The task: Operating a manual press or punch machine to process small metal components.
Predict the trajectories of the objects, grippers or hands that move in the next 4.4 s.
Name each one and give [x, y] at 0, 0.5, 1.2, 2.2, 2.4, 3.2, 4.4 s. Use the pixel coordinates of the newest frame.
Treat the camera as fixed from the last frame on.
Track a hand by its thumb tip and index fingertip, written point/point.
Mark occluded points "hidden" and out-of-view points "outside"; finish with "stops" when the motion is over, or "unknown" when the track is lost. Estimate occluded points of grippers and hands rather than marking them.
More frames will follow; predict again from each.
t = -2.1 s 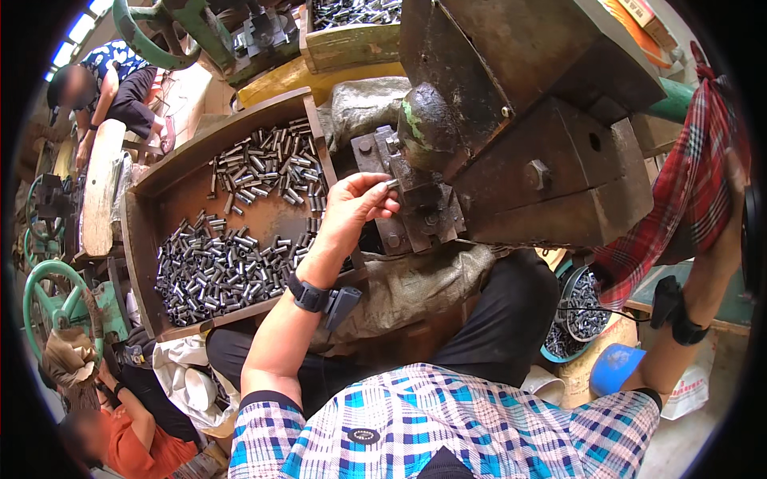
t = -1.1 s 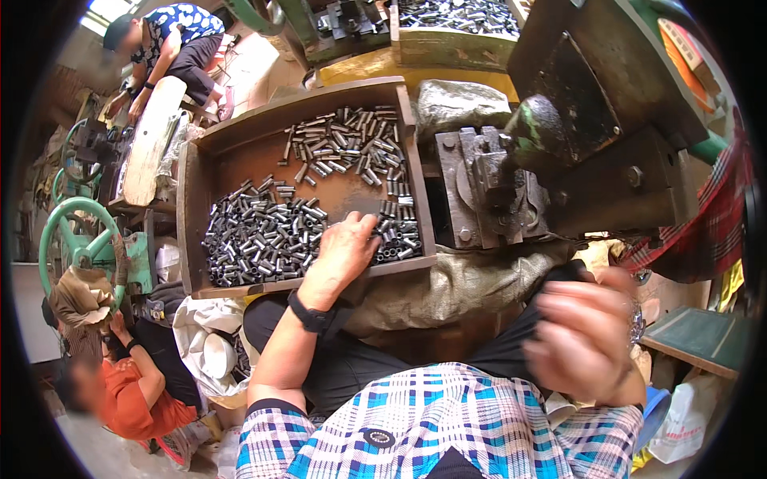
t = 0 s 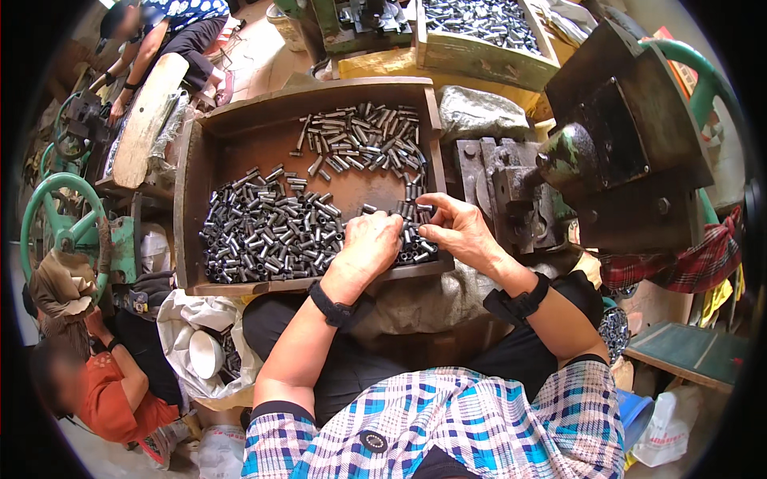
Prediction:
dark metal sleeve: hidden hidden hidden [320, 202] [336, 215] hidden [334, 242]
left hand: [394, 233]/[389, 229] [401, 220]/[409, 219] [413, 217]/[420, 216] [328, 211]/[334, 197] [346, 216]/[348, 205] [382, 243]/[371, 239] [352, 238]/[354, 238]
right hand: [425, 229]/[425, 212] [444, 213]/[442, 213] [448, 217]/[446, 219] [380, 204]/[374, 197] [382, 237]/[369, 228] [404, 180]/[398, 173] [400, 235]/[406, 234]

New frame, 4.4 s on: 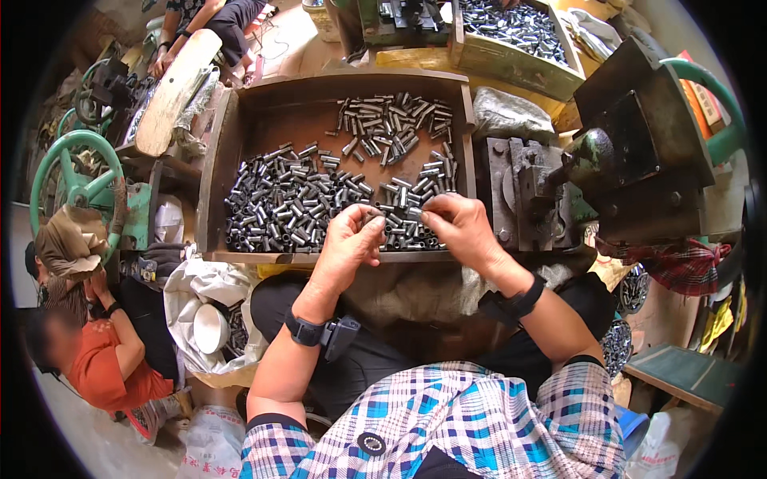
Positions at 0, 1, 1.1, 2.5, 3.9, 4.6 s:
small steel pin: [415, 212] [429, 211] [434, 201] [423, 251] [442, 301] [484, 241]
dark metal sleeve: [364, 219] hidden hidden [397, 246] [415, 292] hidden
left hand: [383, 217]/[384, 218] [394, 258]/[394, 252] [392, 254]/[391, 248] [407, 247]/[410, 246] [431, 296]/[432, 291] [478, 235]/[477, 234]
right hand: [428, 219]/[434, 220] [448, 217]/[450, 208] [456, 213]/[458, 204] [439, 247]/[437, 247] [460, 293]/[455, 300] [639, 307]/[648, 290]

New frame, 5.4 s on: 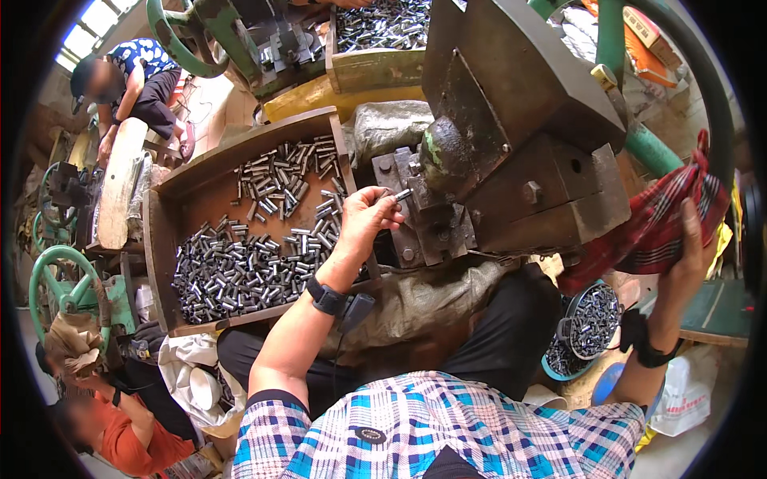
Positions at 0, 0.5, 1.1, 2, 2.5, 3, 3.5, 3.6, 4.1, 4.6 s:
green press handwheel with red plaid cloth: [641, 132] [668, 116] [655, 143] [672, 139] [656, 138] [614, 103] stops
small steel pin: [403, 194] [412, 201] [406, 205] [410, 201] [400, 213] hidden hidden hidden hidden hidden
left hand: [392, 196]/[393, 195] [407, 198]/[408, 199] [396, 208]/[393, 206] [406, 202]/[410, 196] [389, 222]/[383, 210] [305, 267]/[296, 255] [301, 255]/[294, 248] [299, 258]/[291, 251] [296, 261]/[288, 262] [327, 247]/[333, 254]
right hand: [689, 200]/[701, 168] [715, 174]/[716, 144] [699, 221]/[701, 190] [705, 206]/[717, 171] [681, 237]/[705, 219] [344, 249]/[340, 243] [342, 248]/[342, 238] [345, 253]/[349, 241] [350, 252]/[356, 247] [350, 254]/[349, 251]

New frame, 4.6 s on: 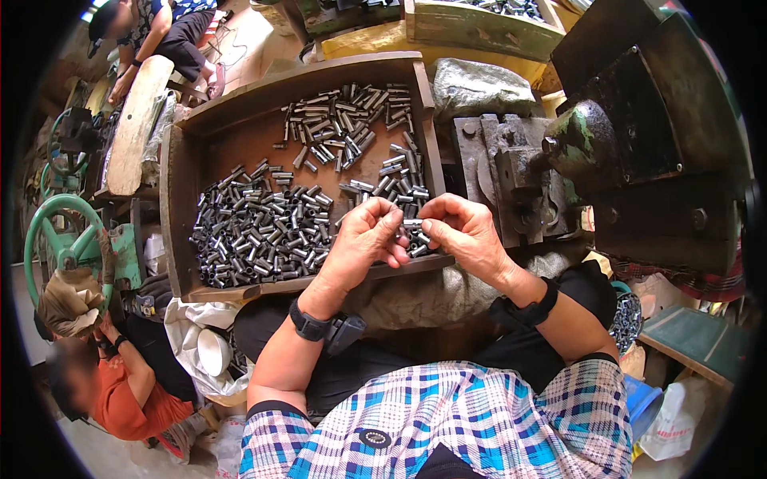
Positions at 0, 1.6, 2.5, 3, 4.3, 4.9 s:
right hand: [426, 224]/[423, 220] [436, 216]/[434, 217] [440, 222]/[441, 220] [438, 219]/[436, 230] stops

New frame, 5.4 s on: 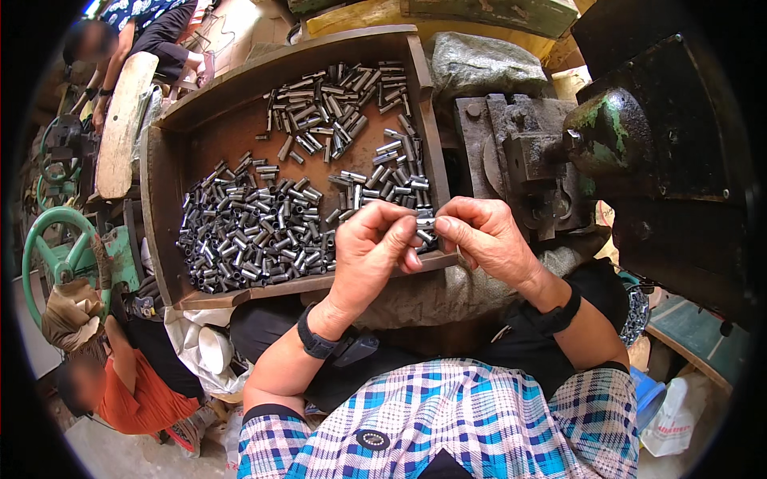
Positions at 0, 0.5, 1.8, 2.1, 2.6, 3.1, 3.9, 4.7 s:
small steel pin: hidden hidden hidden hidden hidden hidden [396, 221] [419, 315]
left hand: [412, 221]/[413, 219] [413, 220]/[416, 220] [410, 195]/[434, 212] [375, 176]/[389, 179] [438, 231]/[434, 211] [318, 204]/[325, 198] [346, 213]/[332, 210] [398, 315]/[402, 306]
right hand: [441, 221]/[439, 234] [445, 215]/[442, 235] [431, 243]/[427, 252] [456, 205]/[465, 208] [444, 203]/[441, 223] [381, 171]/[387, 167] [408, 227]/[416, 217] [439, 320]/[432, 311]

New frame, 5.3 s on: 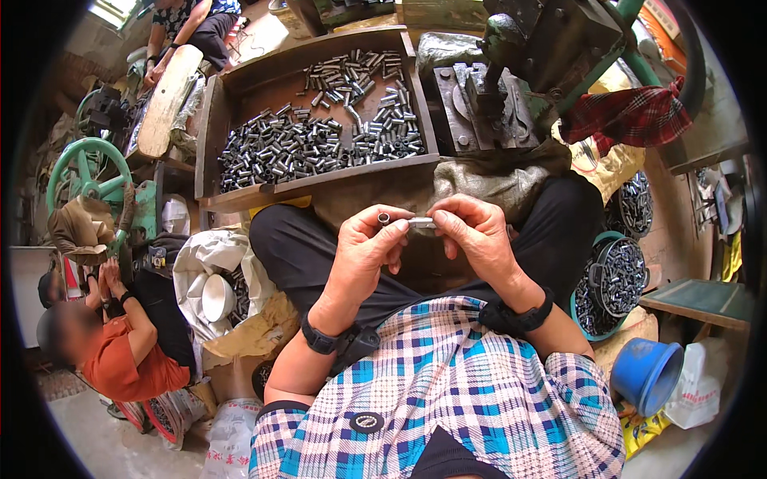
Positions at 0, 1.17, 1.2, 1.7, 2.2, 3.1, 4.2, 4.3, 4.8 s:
small steel pin: [421, 223] [423, 241] [423, 241] [431, 255] [436, 264] [437, 244] [435, 237] [437, 238] [443, 242]
dark metal sleeve: [383, 219] [382, 236] [382, 238] [387, 253] [386, 270] [392, 245] stops
left hand: [403, 223]/[410, 217] [408, 241]/[410, 231] [409, 242]/[411, 232] [418, 260]/[420, 250] [424, 270]/[426, 262] [426, 244]/[428, 235] [425, 238]/[429, 229] [424, 236]/[429, 228] [429, 242]/[431, 236]
right hand: [440, 216]/[432, 217] [443, 237]/[437, 234] [443, 237]/[438, 234] [449, 250]/[445, 248] [450, 255]/[449, 255] [447, 245]/[446, 245] [455, 240]/[453, 240] [457, 239]/[453, 239] [462, 239]/[461, 241]

